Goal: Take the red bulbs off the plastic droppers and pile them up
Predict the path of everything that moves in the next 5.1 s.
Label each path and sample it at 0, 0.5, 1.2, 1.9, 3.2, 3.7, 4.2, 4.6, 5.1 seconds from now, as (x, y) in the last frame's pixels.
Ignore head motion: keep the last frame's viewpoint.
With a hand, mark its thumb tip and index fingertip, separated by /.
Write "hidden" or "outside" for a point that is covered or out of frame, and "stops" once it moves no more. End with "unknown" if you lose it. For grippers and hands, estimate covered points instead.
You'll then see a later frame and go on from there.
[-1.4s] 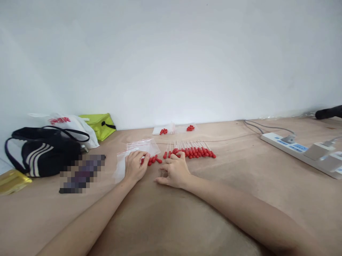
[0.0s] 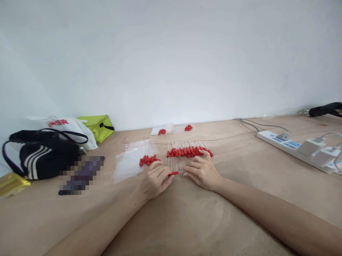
red rubber bulb: (174, 174) (174, 176) (147, 160) (141, 162) hidden hidden hidden hidden hidden
clear dropper tube: (182, 172) (181, 176) (187, 165) (163, 170) (161, 173) stops
red rubber bulb: (168, 154) (168, 154) (168, 154) (168, 154) (165, 156) (171, 170) (173, 177) (173, 179) (157, 161)
clear dropper tube: (168, 146) (168, 146) (168, 146) (168, 146) (170, 146) (180, 169) (180, 177) (181, 178) (189, 162)
left hand: (172, 175)/(172, 176) (175, 176)/(173, 177) (143, 162)/(148, 157) (140, 156)/(139, 155) (162, 158)/(162, 160) (170, 173)/(172, 170) (170, 175)/(171, 180) (170, 177)/(171, 182) (155, 164)/(159, 161)
right hand: (184, 173)/(182, 170) (185, 175)/(185, 176) (194, 166)/(191, 165) (156, 175)/(162, 171) (193, 172)/(189, 158) (181, 168)/(179, 168) (183, 176)/(183, 177) (184, 178)/(185, 181) (195, 165)/(189, 163)

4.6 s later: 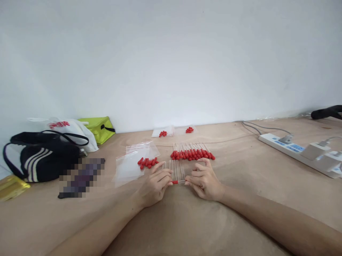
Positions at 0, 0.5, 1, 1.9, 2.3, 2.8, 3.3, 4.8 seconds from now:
red rubber bulb: (175, 183) (159, 164) (160, 167) hidden hidden hidden hidden hidden
clear dropper tube: (182, 182) (190, 165) (181, 170) (184, 171) (184, 171) hidden hidden hidden
red rubber bulb: (172, 156) (172, 156) (172, 156) (173, 155) (170, 148) (176, 178) (178, 174) (153, 162)
clear dropper tube: hidden (173, 147) (173, 147) (174, 147) (175, 139) (186, 177) (188, 174) (190, 165)
left hand: (171, 180)/(173, 186) (156, 167)/(160, 164) (159, 168)/(157, 169) (177, 154)/(174, 157) (168, 151)/(168, 151) (169, 179)/(174, 177) (156, 167)/(156, 167) (151, 165)/(156, 159)
right hand: (186, 182)/(187, 185) (197, 168)/(191, 166) (182, 176)/(182, 171) (198, 171)/(197, 172) (198, 169)/(195, 166) (187, 179)/(184, 176) (190, 176)/(187, 176) (197, 169)/(189, 167)

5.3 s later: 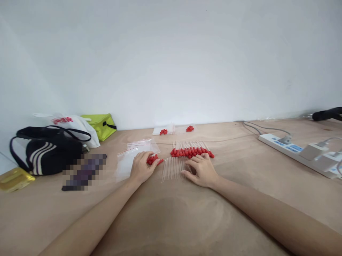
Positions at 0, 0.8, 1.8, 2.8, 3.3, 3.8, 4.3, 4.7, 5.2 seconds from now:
red rubber bulb: (172, 153) (174, 151) (177, 170) (160, 167) (144, 156) (147, 157) hidden hidden hidden
clear dropper tube: hidden (175, 144) (185, 169) (198, 166) (191, 162) (187, 169) hidden hidden hidden
red rubber bulb: hidden hidden (170, 151) (170, 151) (170, 151) (170, 151) (169, 151) (163, 148) (180, 172)
clear dropper tube: hidden hidden (174, 145) (174, 145) (174, 145) (174, 145) (175, 145) (171, 141) (187, 172)
left hand: (158, 159)/(154, 156) (177, 150)/(173, 155) (173, 171)/(172, 171) (163, 168)/(167, 170) (145, 156)/(144, 151) (154, 154)/(154, 152) (171, 150)/(168, 152) (160, 152)/(160, 152) (177, 174)/(178, 174)
right hand: (183, 172)/(186, 167) (195, 165)/(195, 167) (189, 168)/(185, 164) (200, 166)/(198, 169) (197, 166)/(193, 166) (187, 173)/(187, 166) (191, 166)/(190, 166) (193, 165)/(191, 156) (190, 173)/(187, 171)

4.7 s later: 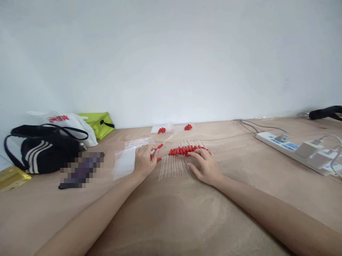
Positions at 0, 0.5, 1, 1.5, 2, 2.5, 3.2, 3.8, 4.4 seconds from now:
red rubber bulb: (160, 146) (177, 170) (176, 173) (174, 175) (143, 160) (140, 156) hidden hidden hidden
clear dropper tube: (168, 139) (184, 170) (183, 173) (182, 175) (197, 160) (192, 163) hidden hidden hidden
red rubber bulb: hidden (167, 153) (167, 153) (167, 153) (167, 153) (167, 153) (169, 152) (162, 152) (174, 171)
clear dropper tube: hidden hidden hidden hidden hidden (172, 145) (173, 145) (170, 146) (183, 171)
left hand: (157, 150)/(157, 150) (174, 172)/(175, 172) (174, 173)/(174, 176) (172, 176)/(173, 178) (147, 159)/(150, 159) (143, 157)/(141, 152) (169, 151)/(165, 156) (159, 153)/(159, 155) (177, 174)/(177, 167)
right hand: (190, 164)/(188, 154) (187, 171)/(184, 169) (188, 172)/(186, 174) (188, 174)/(187, 176) (201, 162)/(199, 164) (198, 163)/(195, 165) (192, 162)/(190, 164) (194, 163)/(190, 156) (186, 171)/(183, 170)

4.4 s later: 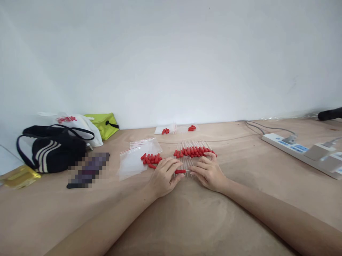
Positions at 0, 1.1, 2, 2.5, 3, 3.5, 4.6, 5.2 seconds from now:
red rubber bulb: (180, 171) (141, 150) (144, 157) hidden hidden hidden hidden hidden
clear dropper tube: (189, 171) (199, 162) (196, 169) hidden hidden hidden hidden hidden
red rubber bulb: (175, 153) (175, 153) (175, 153) (176, 154) (171, 155) (179, 170) (181, 179) (144, 152)
clear dropper tube: hidden hidden (179, 146) (179, 146) (180, 150) (189, 170) (190, 177) (204, 159)
left hand: (183, 175)/(183, 168) (142, 153)/(142, 147) (140, 151)/(140, 151) (177, 150)/(171, 156) (170, 156)/(168, 158) (178, 170)/(175, 171) (180, 179)/(180, 182) (145, 153)/(146, 148)
right hand: (192, 172)/(189, 171) (206, 164)/(200, 163) (195, 168)/(194, 164) (203, 159)/(200, 158) (200, 163)/(201, 149) (192, 171)/(189, 169) (194, 177)/(194, 179) (210, 162)/(205, 162)

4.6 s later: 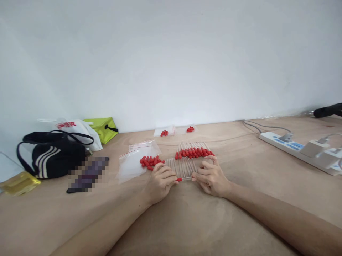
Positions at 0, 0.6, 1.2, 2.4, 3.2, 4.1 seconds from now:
red rubber bulb: (179, 180) (143, 154) hidden hidden hidden hidden
clear dropper tube: (188, 178) (202, 160) (196, 170) hidden hidden hidden
red rubber bulb: (177, 156) (177, 156) (177, 156) (180, 172) (182, 179) (144, 153)
clear dropper tube: hidden (178, 148) (178, 148) (191, 169) (189, 178) (200, 163)
left hand: (179, 180)/(179, 183) (144, 156)/(145, 151) (174, 159)/(171, 158) (175, 174)/(176, 176) (181, 178)/(179, 181) (143, 155)/(141, 151)
right hand: (193, 178)/(193, 180) (208, 162)/(203, 163) (196, 172)/(194, 165) (195, 173)/(190, 161) (193, 176)/(192, 179) (207, 165)/(203, 167)

